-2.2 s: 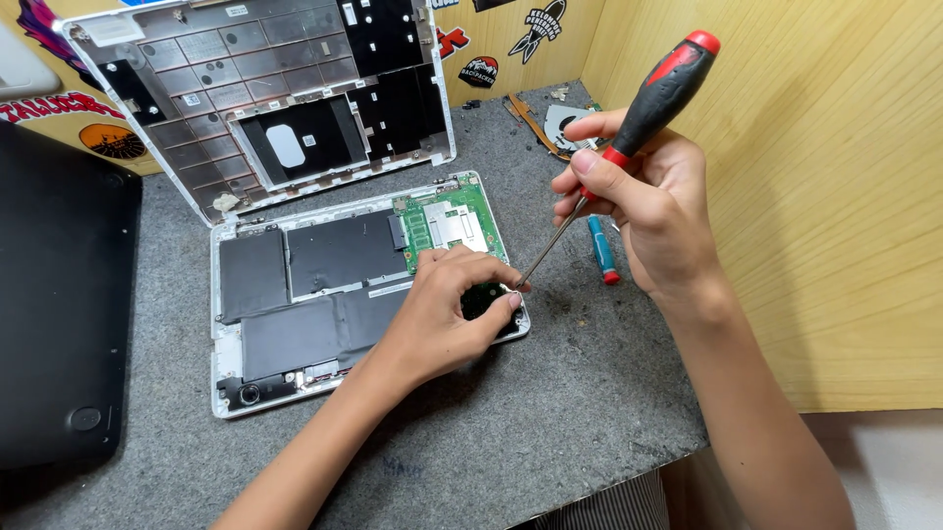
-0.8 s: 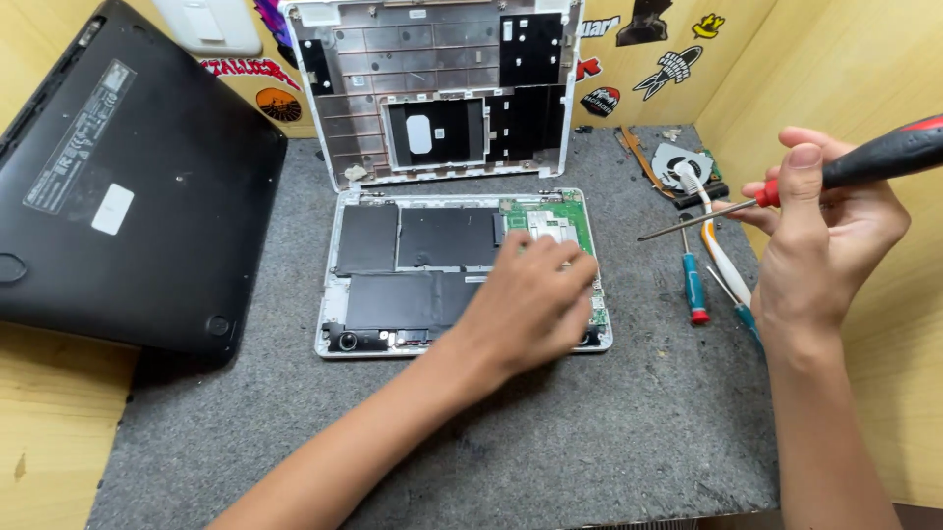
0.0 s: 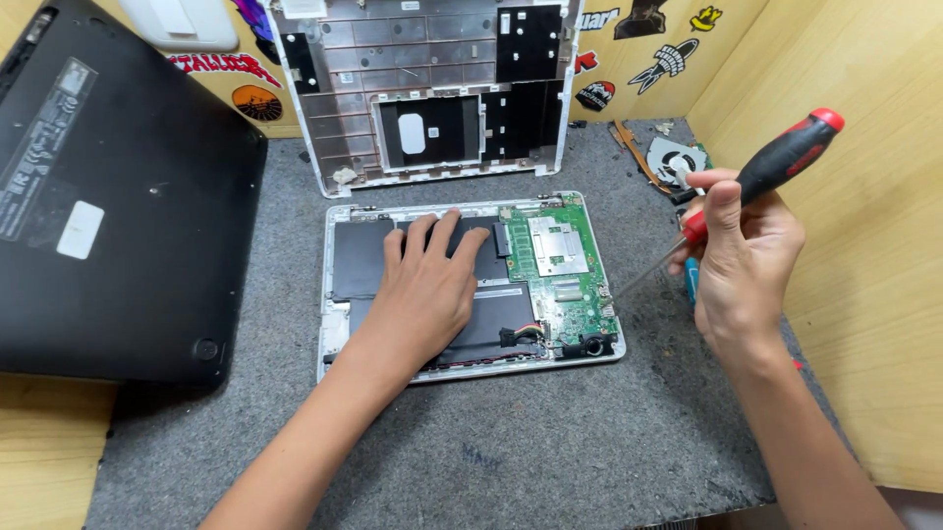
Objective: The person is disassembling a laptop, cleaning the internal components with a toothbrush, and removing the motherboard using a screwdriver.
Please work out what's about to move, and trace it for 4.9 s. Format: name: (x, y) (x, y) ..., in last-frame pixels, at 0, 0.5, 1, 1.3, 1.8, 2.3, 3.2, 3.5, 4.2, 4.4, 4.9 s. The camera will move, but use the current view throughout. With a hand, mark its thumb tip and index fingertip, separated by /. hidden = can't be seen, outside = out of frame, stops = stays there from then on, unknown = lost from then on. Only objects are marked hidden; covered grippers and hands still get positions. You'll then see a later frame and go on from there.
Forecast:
red and black screwdriver: (715, 215) (718, 192) (697, 207) (687, 215) (680, 215) (687, 203) (677, 208) (676, 216) (651, 219) (628, 208) (620, 229)
opened white laptop with green motherboard: (467, 287) (468, 292) (462, 309) stops
left hand: (463, 272)/(478, 235) (456, 301)/(487, 283) (452, 313)/(477, 308) (461, 312)/(473, 310) (470, 310)/(469, 309) (557, 283)/(568, 280) (617, 278)/(609, 276) (619, 271)/(630, 260) (615, 281)/(610, 270) (618, 269)/(621, 262) (620, 273)/(593, 278)
right hand: (726, 186)/(692, 184) (679, 196)/(701, 177) (651, 214)/(685, 194) (642, 221)/(674, 199) (637, 225)/(666, 200) (640, 213)/(671, 191) (634, 222)/(650, 192) (640, 224)/(668, 170) (619, 243)/(632, 215) (620, 228)/(601, 206) (603, 248)/(630, 201)

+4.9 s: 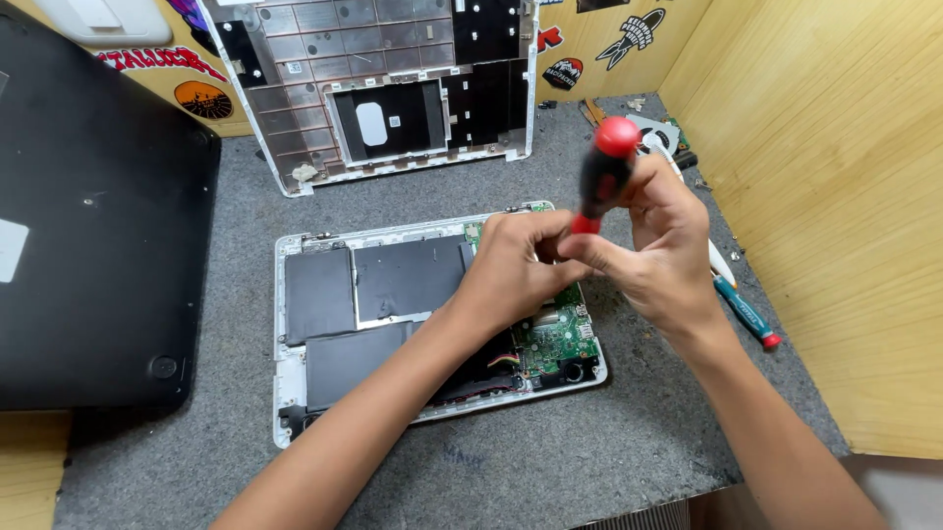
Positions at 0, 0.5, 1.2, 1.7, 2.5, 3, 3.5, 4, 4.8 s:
red and black screwdriver: (591, 215) (611, 186) (629, 190) (627, 191) (615, 194) (619, 192) (609, 197) (627, 192) (625, 188)
left hand: (594, 261)/(567, 268) (590, 255)/(590, 246) (592, 252)/(608, 243) (599, 255)/(566, 254) (608, 260)/(565, 250) (610, 260)/(564, 250) (606, 258)/(564, 257) (593, 253)/(611, 246) (609, 255)/(591, 240)
right hand: (575, 236)/(600, 185) (602, 207)/(599, 158) (595, 221)/(592, 198) (601, 206)/(610, 183) (610, 202)/(622, 161) (609, 222)/(617, 180) (622, 230)/(610, 185) (637, 197)/(638, 141) (604, 213)/(601, 175)

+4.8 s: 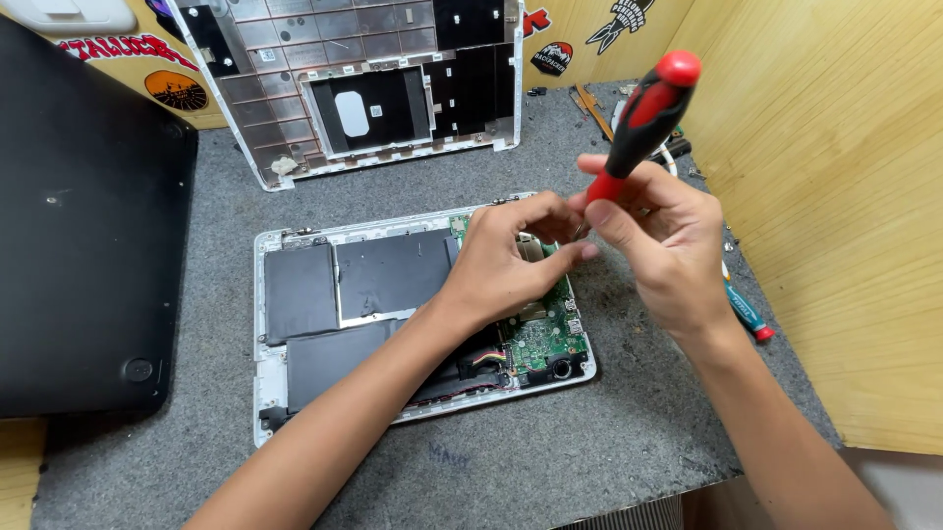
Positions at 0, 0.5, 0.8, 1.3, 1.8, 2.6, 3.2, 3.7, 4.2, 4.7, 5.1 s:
red and black screwdriver: (611, 180) (677, 187) (745, 160) (760, 156) (694, 235) (720, 184) (628, 180) (526, 198) (531, 206) (523, 204) (522, 205)
opened white laptop with green motherboard: (417, 312) (417, 312) (417, 312) (417, 312) (417, 312) (417, 312) (417, 319) (424, 353) stops
left hand: (595, 250)/(577, 234) (562, 231)/(583, 228) (584, 263)/(596, 247) (589, 270)/(594, 265) (666, 305)/(667, 288) (642, 317)/(646, 299) (423, 250)/(418, 226) (439, 276)/(430, 249) (486, 293)/(495, 284) stops
right hand: (590, 206)/(586, 166) (630, 178)/(618, 145) (707, 142)/(685, 122) (724, 132)/(697, 127) (647, 251)/(660, 226) (691, 170)/(695, 152) (607, 173)/(635, 139) (485, 194)/(524, 162) (495, 208)/(528, 171) (482, 209)/(514, 165) (481, 207)/(519, 166)

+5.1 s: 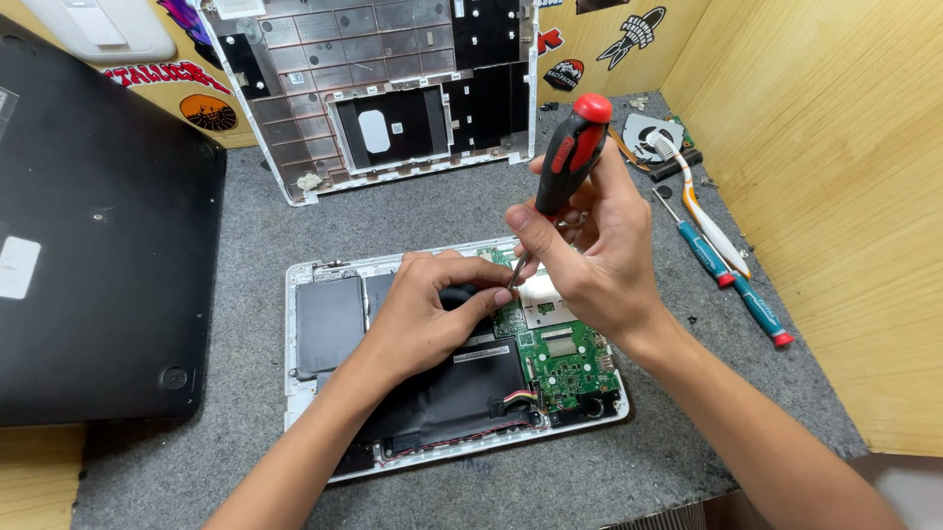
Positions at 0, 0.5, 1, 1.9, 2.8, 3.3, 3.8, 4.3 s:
red and black screwdriver: (547, 211) (542, 209) (508, 235) (512, 241) (583, 170) (590, 166) (590, 168) (606, 158)
left hand: (510, 294)/(517, 286) (510, 295)/(514, 284) (508, 299)/(501, 295) (525, 306)/(503, 283) (487, 318)/(498, 323) (488, 323)/(487, 313) (489, 319)/(484, 313) (462, 309)/(480, 318)
right hand: (507, 213)/(543, 174) (504, 213)/(537, 169) (504, 260)/(473, 200) (490, 276)/(484, 240) (567, 195)/(562, 165) (575, 188)/(576, 156) (575, 190)/(575, 162) (585, 184)/(588, 156)

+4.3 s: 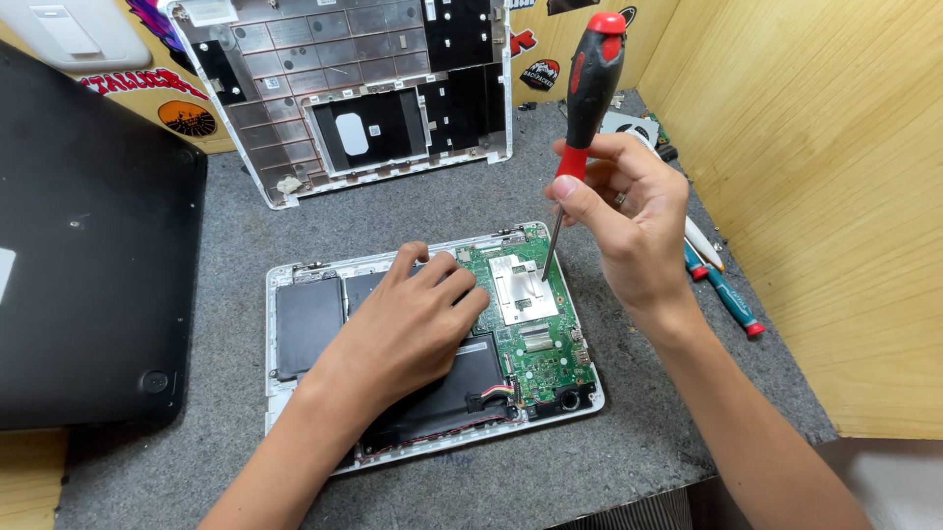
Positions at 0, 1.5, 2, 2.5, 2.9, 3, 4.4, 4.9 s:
red and black screwdriver: (575, 156) (614, 184) (617, 167) (606, 169) (597, 175) (597, 176) (541, 182) (528, 187)
opened white laptop with green motherboard: (429, 346) (430, 353) (436, 380) stops
left hand: (443, 307)/(460, 315) (456, 270)/(453, 245) (460, 286)/(456, 271) (456, 286)/(454, 272) (454, 289)/(454, 267) (454, 289)/(454, 268) (561, 233)/(552, 218) (512, 249)/(481, 251)
right hand: (555, 182)/(559, 155) (604, 160)/(611, 156) (581, 99)/(620, 163) (574, 104)/(614, 166) (558, 109)/(593, 177) (557, 110)/(590, 179) (532, 189)/(522, 162) (498, 199)/(546, 157)

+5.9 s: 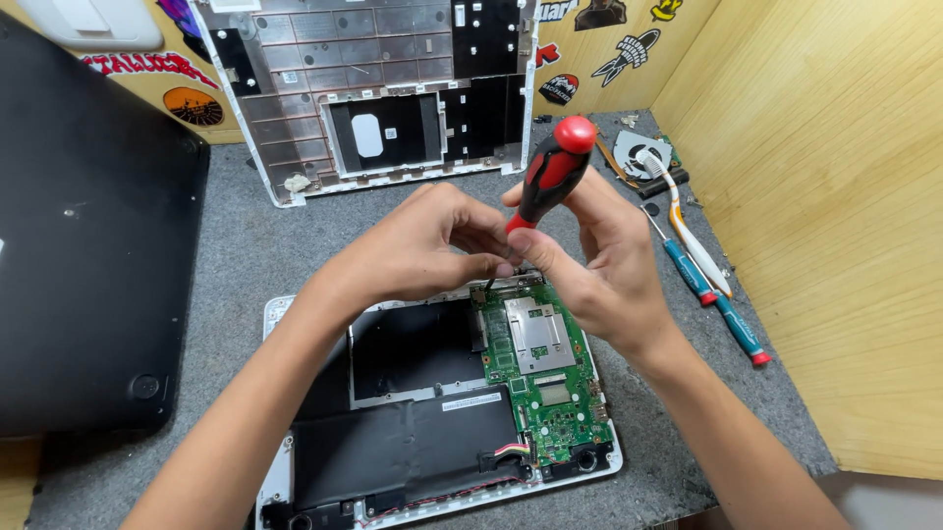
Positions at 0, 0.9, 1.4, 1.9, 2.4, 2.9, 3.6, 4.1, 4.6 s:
red and black screwdriver: (526, 221) (533, 212) (526, 207) (528, 213) (596, 169) (650, 152) (722, 149) (734, 154) (597, 228)
left hand: (509, 272)/(513, 272) (499, 262)/(509, 270) (524, 270)/(498, 266) (519, 276)/(501, 262) (491, 276)/(504, 264) (499, 266)/(503, 271) (672, 320)/(669, 332) (567, 355)/(575, 281) (471, 361)/(495, 295)
right hand: (511, 230)/(510, 200) (539, 222)/(541, 139) (523, 227)/(521, 194) (500, 242)/(507, 201) (560, 187)/(567, 162) (606, 167)/(622, 145) (701, 136)/(727, 131) (706, 139)/(722, 132) (577, 219)/(598, 180)

